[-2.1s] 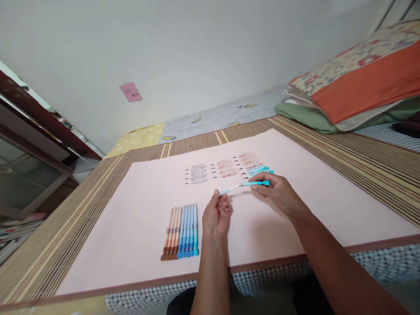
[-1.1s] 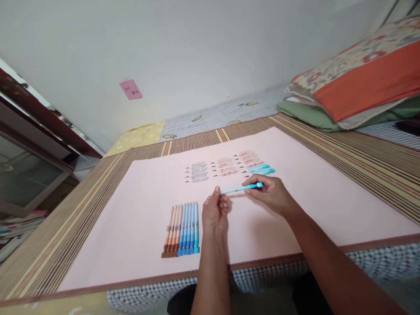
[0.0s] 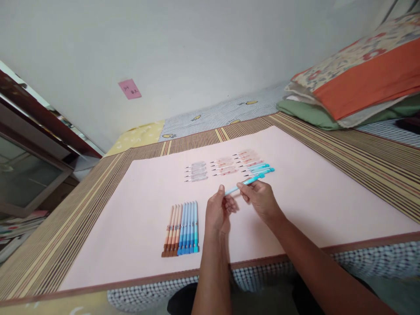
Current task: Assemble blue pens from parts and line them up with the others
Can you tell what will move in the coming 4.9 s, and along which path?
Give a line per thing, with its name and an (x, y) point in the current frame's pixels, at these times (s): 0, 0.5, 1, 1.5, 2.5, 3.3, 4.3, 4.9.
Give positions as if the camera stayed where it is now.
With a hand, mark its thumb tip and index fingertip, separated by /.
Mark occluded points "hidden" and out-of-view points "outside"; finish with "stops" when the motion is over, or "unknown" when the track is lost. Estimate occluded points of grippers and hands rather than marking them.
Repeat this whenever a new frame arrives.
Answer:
turquoise pen barrel: (253, 179) (251, 180) (251, 176) (250, 177) (238, 189) (234, 206) (215, 218) (203, 234)
pale blue pen tip section: (231, 192) (233, 190) (234, 189) (229, 192) (221, 188) (218, 193) (209, 198) (201, 210)
left hand: (222, 184)/(231, 196) (229, 185)/(235, 196) (232, 189)/(229, 198) (237, 189)/(232, 191) (214, 184)/(217, 191) (212, 186)/(213, 185) (166, 197)/(170, 197) (153, 210)/(155, 207)
right hand: (237, 183)/(244, 193) (239, 181)/(247, 192) (241, 182)/(236, 184) (241, 179)/(238, 185) (252, 185)/(224, 188) (244, 215)/(223, 193) (221, 235)/(222, 230) (208, 248)/(207, 247)

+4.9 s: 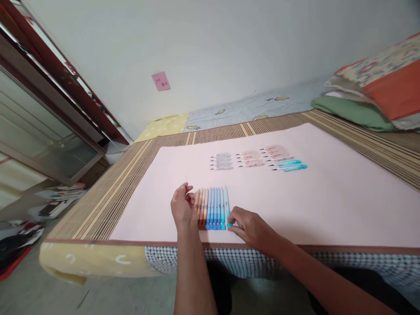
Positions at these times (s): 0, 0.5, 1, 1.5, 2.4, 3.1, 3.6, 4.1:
turquoise pen barrel: (296, 167) (296, 167) (296, 167) (296, 167) (296, 167) (296, 167) (285, 167) (299, 177)
white pen refill with dark tip: hidden hidden hidden hidden hidden (280, 166) (280, 166) (287, 172)
left hand: (187, 185)/(187, 184) (188, 186)/(188, 185) (190, 185)/(190, 185) (192, 185)/(192, 184) (201, 182)/(199, 183) (246, 170)/(250, 180) (241, 167)/(243, 175) (245, 167)/(246, 177)
right hand: (232, 227)/(232, 226) (230, 230)/(229, 227) (230, 230)/(229, 229) (230, 229)/(229, 229) (249, 208)/(249, 213) (252, 204)/(247, 207) (285, 170)/(285, 162) (306, 170)/(296, 165)

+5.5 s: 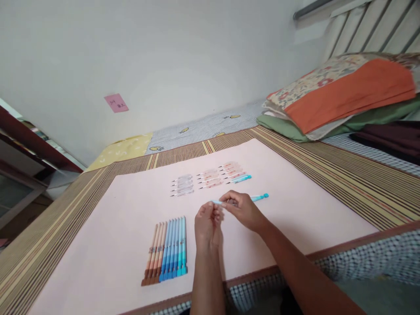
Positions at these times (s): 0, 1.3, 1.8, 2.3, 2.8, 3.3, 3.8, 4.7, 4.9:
pale blue pen tip section: (219, 203) (212, 217) (212, 210) (207, 211) (206, 212) (202, 216) (203, 219) stops
white pen refill with dark tip: hidden hidden hidden (238, 198) (230, 201) (227, 207) (223, 209) (225, 214) (223, 206)
left hand: (215, 199)/(215, 204) (219, 199)/(218, 207) (226, 203)/(224, 208) (218, 201)/(216, 207) (217, 203)/(214, 204) (211, 203)/(208, 208) (209, 202)/(207, 206) (207, 203)/(205, 206) (205, 203)/(204, 206)
right hand: (223, 203)/(221, 203) (230, 205)/(229, 206) (224, 201)/(224, 202) (243, 196)/(240, 197) (231, 199)/(229, 203) (234, 203)/(232, 207) (231, 209)/(229, 209) (235, 216)/(229, 214) (231, 209)/(228, 208)

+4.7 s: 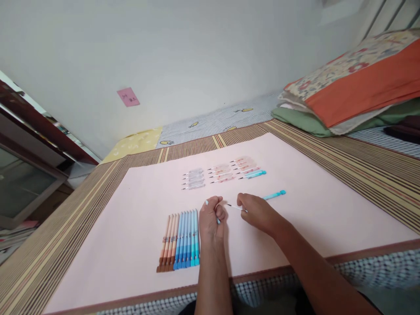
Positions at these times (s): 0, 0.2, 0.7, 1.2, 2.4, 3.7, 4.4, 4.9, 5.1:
turquoise pen barrel: (275, 195) (275, 195) (275, 195) (275, 195) (275, 195) (275, 195) (274, 195) (264, 179) (260, 183)
pale blue pen tip section: (213, 213) (213, 214) (213, 217) (210, 207) (210, 198) (225, 198) (216, 197) (224, 193) (225, 193)
white pen refill with dark tip: (238, 208) (236, 201) (232, 201) (232, 200) (237, 193) (232, 197) (220, 190) (230, 184) (232, 184)
left hand: (220, 197)/(217, 200) (218, 197)/(216, 200) (215, 197)/(213, 200) (221, 196)/(217, 199) (200, 197)/(203, 195) (217, 192)/(224, 196) (210, 197)/(214, 198) (220, 195)/(220, 196) (222, 194)/(221, 197)
right hand: (248, 211)/(241, 209) (244, 204)/(240, 203) (238, 200)/(235, 203) (235, 199)/(233, 202) (243, 194)/(241, 196) (234, 193)/(227, 187) (278, 195)/(270, 193) (260, 179)/(259, 179) (253, 184)/(253, 182)

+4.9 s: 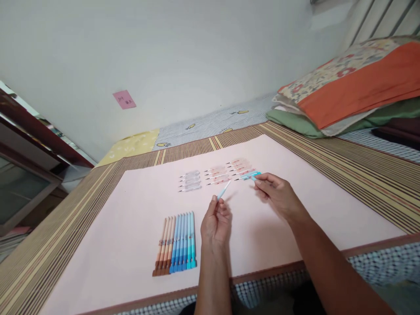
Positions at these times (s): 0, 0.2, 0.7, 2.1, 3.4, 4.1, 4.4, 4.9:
turquoise pen barrel: (259, 180) (255, 185) (255, 188) (248, 183) (246, 185) (249, 179) stops
pale blue pen tip section: (220, 195) (222, 195) (227, 197) (226, 201) (232, 200) (229, 198) stops
white pen refill with dark tip: (226, 186) (228, 186) (234, 191) hidden hidden hidden hidden hidden
left hand: (217, 197)/(217, 198) (218, 196)/(218, 199) (222, 196)/(220, 204) (233, 199)/(227, 202) (229, 196)/(230, 207) (234, 196)/(235, 203) (236, 196)/(234, 196) (236, 196)/(236, 197)
right hand: (255, 181)/(255, 180) (248, 185)/(248, 184) (248, 191)/(248, 187) (234, 193)/(236, 193) (235, 195)/(233, 193) (237, 186)/(244, 194) (240, 183)/(244, 192) (240, 183)/(245, 194)

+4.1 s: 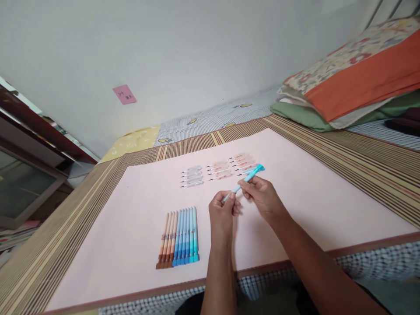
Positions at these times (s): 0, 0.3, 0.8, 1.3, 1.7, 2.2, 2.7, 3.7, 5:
turquoise pen barrel: (253, 174) (253, 175) (253, 176) (250, 178) (247, 182) (247, 183) (235, 185) (242, 190) (228, 215)
pale blue pen tip section: (232, 193) (232, 191) (233, 191) (228, 192) (220, 192) (219, 191) (218, 189) (214, 190) (214, 203)
left hand: (236, 191)/(238, 198) (239, 191)/(236, 192) (238, 191)/(238, 192) (229, 189)/(229, 196) (223, 189)/(223, 191) (223, 190)/(222, 189) (211, 189)/(212, 191) (216, 188)/(217, 189) (206, 192)/(210, 196)
right hand: (239, 181)/(246, 189) (243, 178)/(247, 188) (243, 178)/(248, 189) (236, 183)/(235, 186) (231, 183)/(232, 191) (231, 184)/(233, 195) (244, 175)/(221, 189) (255, 183)/(227, 187) (235, 225)/(234, 219)

